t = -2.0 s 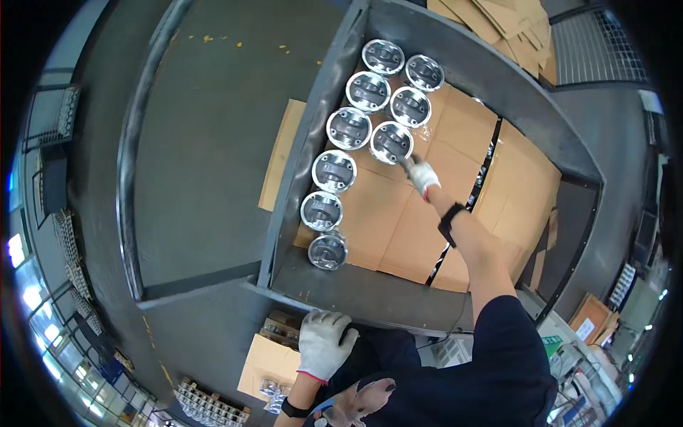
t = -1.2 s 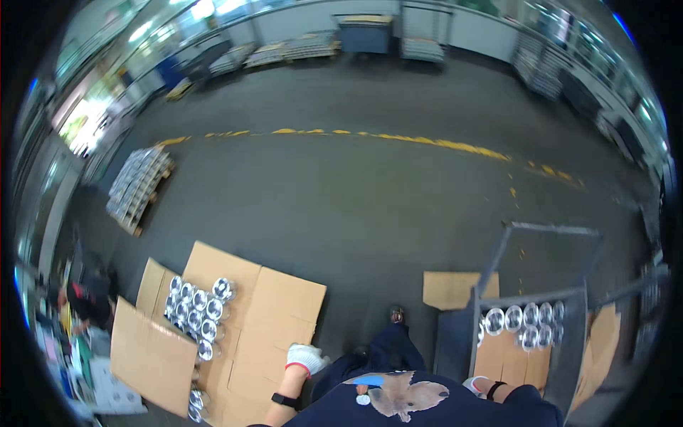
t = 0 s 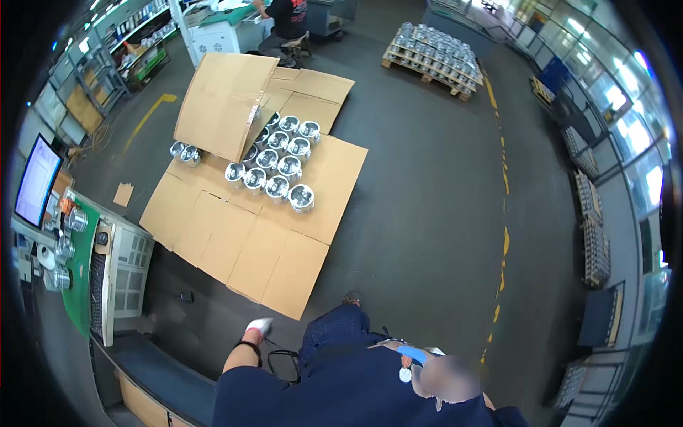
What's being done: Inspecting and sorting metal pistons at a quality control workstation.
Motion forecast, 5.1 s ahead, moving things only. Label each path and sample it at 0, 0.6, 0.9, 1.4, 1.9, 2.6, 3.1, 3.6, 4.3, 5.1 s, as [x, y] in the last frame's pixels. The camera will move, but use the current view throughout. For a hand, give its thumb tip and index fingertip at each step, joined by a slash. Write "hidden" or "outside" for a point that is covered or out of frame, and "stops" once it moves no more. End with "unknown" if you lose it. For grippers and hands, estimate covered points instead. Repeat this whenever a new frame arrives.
shiny aluminium piston: [309, 131] [309, 131] [309, 131] [309, 131] [309, 131] [322, 150] [321, 158] [371, 139] [358, 191] [335, 276]
shiny aluminium piston: [289, 168] [289, 168] [289, 168] [289, 168] [289, 168] [289, 168] [288, 172] [330, 161] [485, 230] [446, 361]
shiny aluminium piston: [299, 148] [299, 148] [299, 148] [299, 148] [299, 148] [299, 148] [299, 151] [343, 141] [345, 147] [305, 289]
shiny aluminium piston: [288, 125] [288, 125] [288, 125] [288, 125] [288, 127] [308, 134] [314, 137] [353, 121] [352, 124] [305, 255]
left hand: [269, 320]/[269, 327] [347, 247]/[342, 258] [351, 245]/[358, 253] [349, 209]/[353, 214] [380, 225]/[387, 226] [332, 184]/[329, 189] [306, 175]/[296, 177] [341, 162]/[346, 171] [474, 245]/[474, 248] [435, 372]/[437, 368]
right hand: [413, 359]/[413, 355] [456, 238]/[457, 240] [412, 154]/[413, 155] [330, 138]/[312, 131] [303, 140]/[286, 144] [320, 151]/[305, 152] [317, 157]/[307, 156] [364, 138]/[354, 142] [365, 150]/[345, 152] [329, 281]/[308, 287]

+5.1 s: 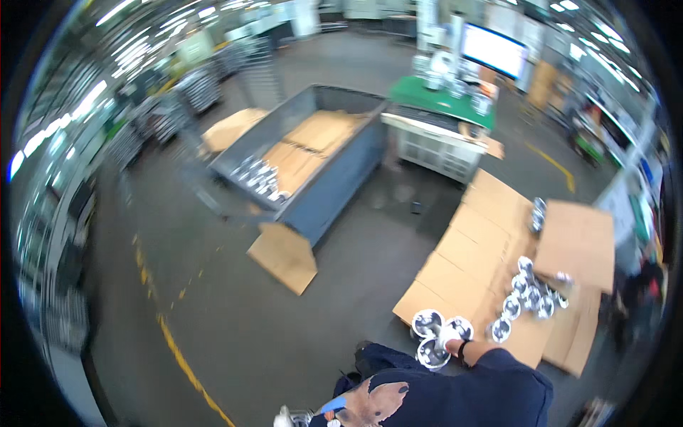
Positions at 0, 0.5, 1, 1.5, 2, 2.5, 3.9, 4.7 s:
shiny aluminium piston: [432, 353] [419, 337] [445, 261] [461, 192] [455, 112] [453, 110] [385, 69] [460, 104]
shiny aluminium piston: [299, 420] [278, 275] [347, 176] [402, 112] [425, 101] [435, 102] [434, 88] [434, 88]
shiny aluminium piston: [428, 323] [421, 301] [432, 280] [472, 166] [454, 96] stops
shiny aluminium piston: [459, 330] [451, 319] [445, 308] [490, 186] [474, 105] stops
left hand: [288, 405]/[289, 407] [280, 259]/[275, 262] [359, 173]/[348, 178] [403, 120]/[402, 118] [423, 107]/[428, 105] [435, 107]/[436, 107] [374, 69]/[383, 69] [435, 88]/[439, 93]
right hand: [427, 346]/[426, 327] [422, 328]/[425, 312] [418, 293]/[428, 296] [470, 188]/[477, 181] [460, 109]/[460, 106] [459, 112]/[461, 101] [397, 69]/[401, 58] [469, 99]/[465, 101]

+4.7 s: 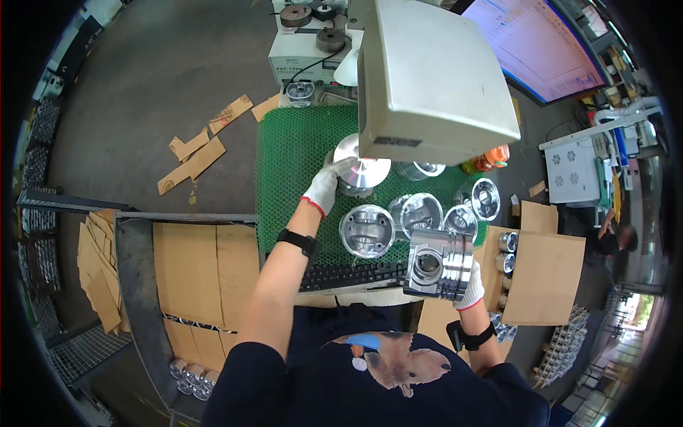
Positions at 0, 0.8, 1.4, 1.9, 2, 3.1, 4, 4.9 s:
shiny aluminium piston: [361, 165] [241, 321] [264, 316] [268, 298] [270, 302] [279, 231] [288, 133] [288, 133]
shiny aluminium piston: [439, 265] [366, 162] [354, 167] stops
shiny aluminium piston: [366, 231] [366, 231] [366, 231] [366, 231] [366, 231] [366, 231] [366, 231] [187, 335]
left hand: [349, 166]/[355, 159] [234, 330]/[238, 314] [251, 323]/[260, 309] [255, 301]/[264, 288] [257, 303]/[269, 290] [260, 310]/[265, 297] [252, 266]/[262, 261] [241, 307]/[228, 278]
right hand: [459, 252]/[447, 246] [371, 149]/[373, 145] [341, 177]/[348, 139] [343, 263]/[347, 234] [351, 281]/[354, 259] [275, 245]/[283, 224] [343, 294]/[347, 280] [228, 336]/[213, 325]

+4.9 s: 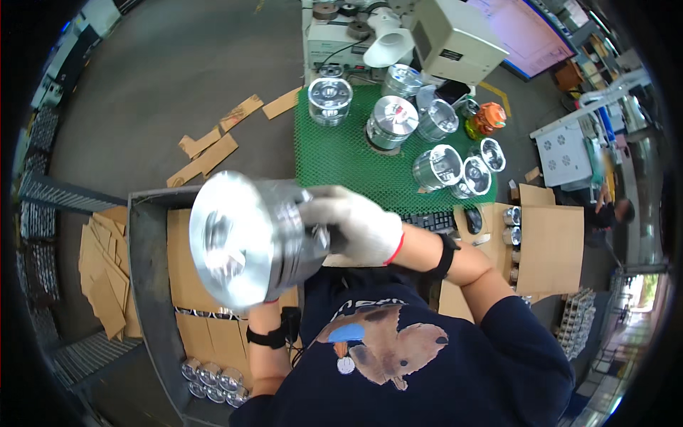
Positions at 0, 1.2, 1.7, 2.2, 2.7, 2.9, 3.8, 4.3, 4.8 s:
shiny aluminium piston: [392, 121] [388, 148] [301, 269] [301, 275] [318, 245] [330, 234] [339, 160] [324, 135] [327, 134]
shiny aluminium piston: [256, 239] [452, 159] [393, 130] [386, 124] [392, 120] stops
left hand: [294, 244]/[278, 218] [384, 163]/[356, 139] [291, 274]/[285, 263] [290, 288]/[277, 268] [301, 259]/[308, 251] [313, 248]/[321, 238] [295, 276]/[301, 269] [294, 255]/[302, 249] [328, 215]/[337, 215]
right hand: [304, 240]/[288, 228] [476, 138]/[463, 135] [399, 119]/[400, 120] [377, 128]/[382, 97] [375, 157]/[389, 122] [378, 208]/[382, 193] [327, 179]/[335, 173] [320, 164]/[317, 145] [438, 191]/[439, 172]

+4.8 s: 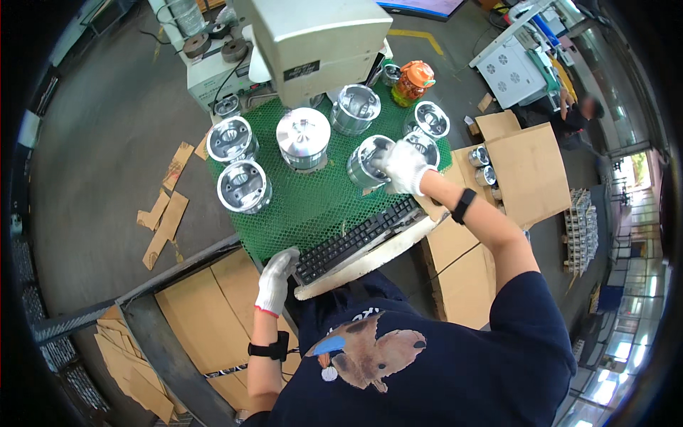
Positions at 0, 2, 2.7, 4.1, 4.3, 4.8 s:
shiny aluminium piston: [303, 137] [304, 146] [280, 317] [287, 281] [287, 279] [326, 286]
shiny aluminium piston: [371, 161] [397, 224] [311, 137] [303, 138] stops
left hand: [282, 259]/[292, 253] [299, 150]/[282, 144] [277, 327]/[258, 308] [274, 298]/[277, 287] [276, 291]/[280, 281] [311, 293]/[321, 284]
right hand: [383, 185]/[377, 165] [413, 212]/[408, 211] [309, 123]/[314, 121] [321, 241]/[311, 247] [310, 232]/[294, 247] [325, 263]/[317, 268]

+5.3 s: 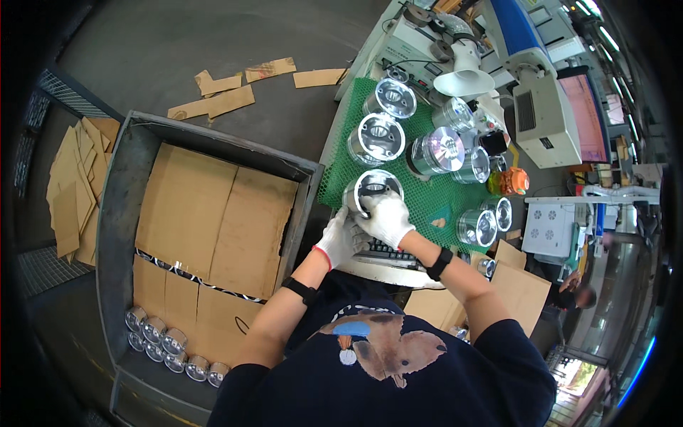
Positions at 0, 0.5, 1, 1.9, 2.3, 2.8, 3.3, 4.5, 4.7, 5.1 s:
shiny aluminium piston: [392, 100] [392, 100] [392, 100] [283, 341] outside [249, 426] [243, 417] [261, 344] [261, 345] [255, 351]
shiny aluminium piston: [377, 140] [378, 137] [376, 177] [405, 249] [241, 312] [205, 333] [202, 338] stops
shiny aluminium piston: [375, 194] [355, 184] [363, 229] [399, 296] [288, 339] [235, 343] [230, 347] stops
left hand: [346, 207]/[368, 218] [323, 187]/[340, 199] [348, 135]/[336, 123] [270, 328]/[271, 330] outside outside [247, 423]/[255, 424] [254, 393]/[257, 395] [254, 393]/[259, 394] [258, 391]/[263, 392]
right hand: [358, 218]/[366, 208] [361, 181]/[373, 143] [370, 213]/[369, 184] [405, 288]/[399, 260] [266, 342]/[242, 329] [224, 345]/[209, 343] [214, 344]/[203, 349] [258, 336]/[254, 329] [257, 336]/[253, 330] [254, 355]/[246, 332]

